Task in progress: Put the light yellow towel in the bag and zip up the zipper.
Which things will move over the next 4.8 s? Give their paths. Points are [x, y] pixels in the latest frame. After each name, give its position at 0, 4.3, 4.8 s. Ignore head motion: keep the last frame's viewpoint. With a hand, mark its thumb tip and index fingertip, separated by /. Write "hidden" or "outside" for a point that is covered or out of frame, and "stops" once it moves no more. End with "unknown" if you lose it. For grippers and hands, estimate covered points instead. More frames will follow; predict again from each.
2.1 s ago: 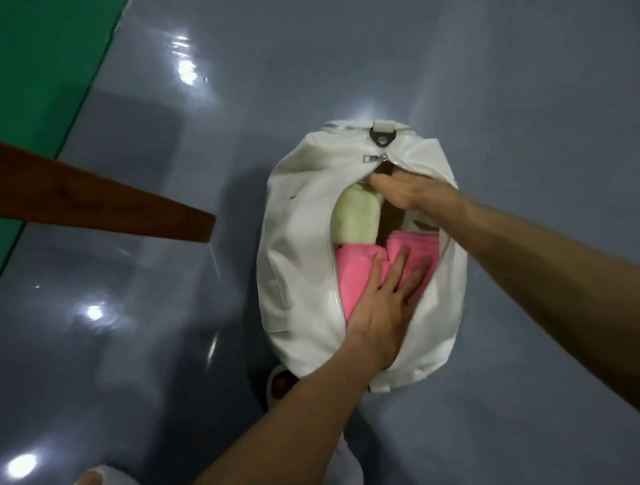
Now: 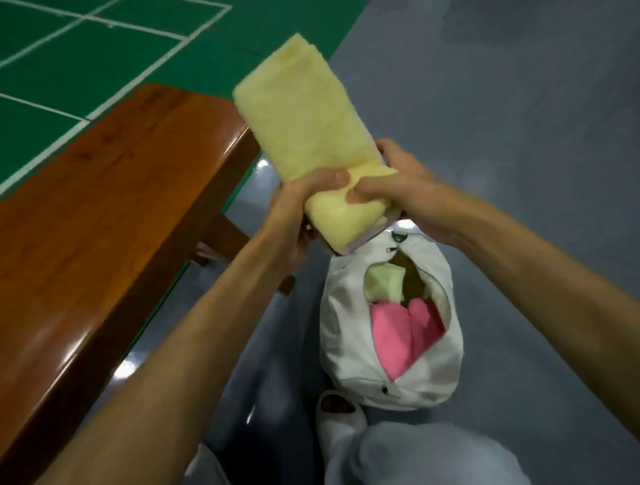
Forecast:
white duffel bag: [392, 320] [382, 304] [388, 307]
right hand: [346, 196]/[349, 158] [417, 266]/[417, 259] [390, 261]/[395, 255]

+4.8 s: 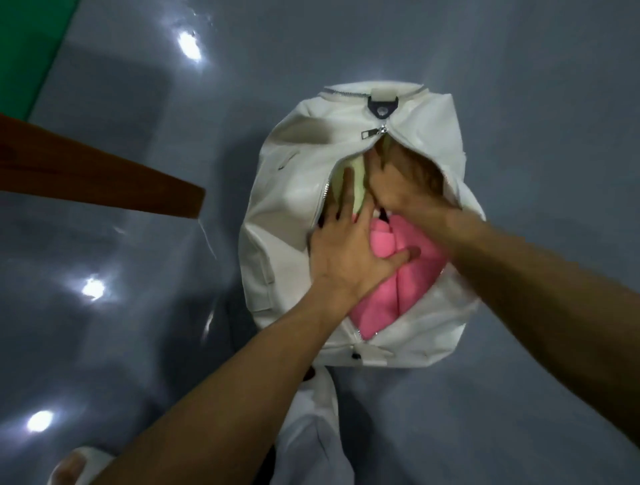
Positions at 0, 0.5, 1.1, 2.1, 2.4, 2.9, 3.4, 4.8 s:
white duffel bag: [360, 228] [360, 228] [360, 228] [360, 232] [366, 236] [369, 238] [365, 229] [368, 226]
folded light yellow towel: hidden [406, 183] [400, 172] [419, 182] [425, 186] [425, 186] hidden hidden
left hand: [421, 244]/[368, 177] [403, 316]/[346, 239] [401, 330]/[367, 239] [362, 191]/[360, 205] [358, 123]/[348, 117] [387, 102]/[376, 96] [393, 144]/[339, 134] [344, 354]/[348, 360]
right hand: [366, 146]/[374, 136] [363, 198]/[396, 158] [381, 169]/[393, 159] [366, 116]/[359, 138] [375, 159]/[359, 170] [370, 152]/[354, 147] [358, 222]/[345, 235] [360, 206]/[361, 201]

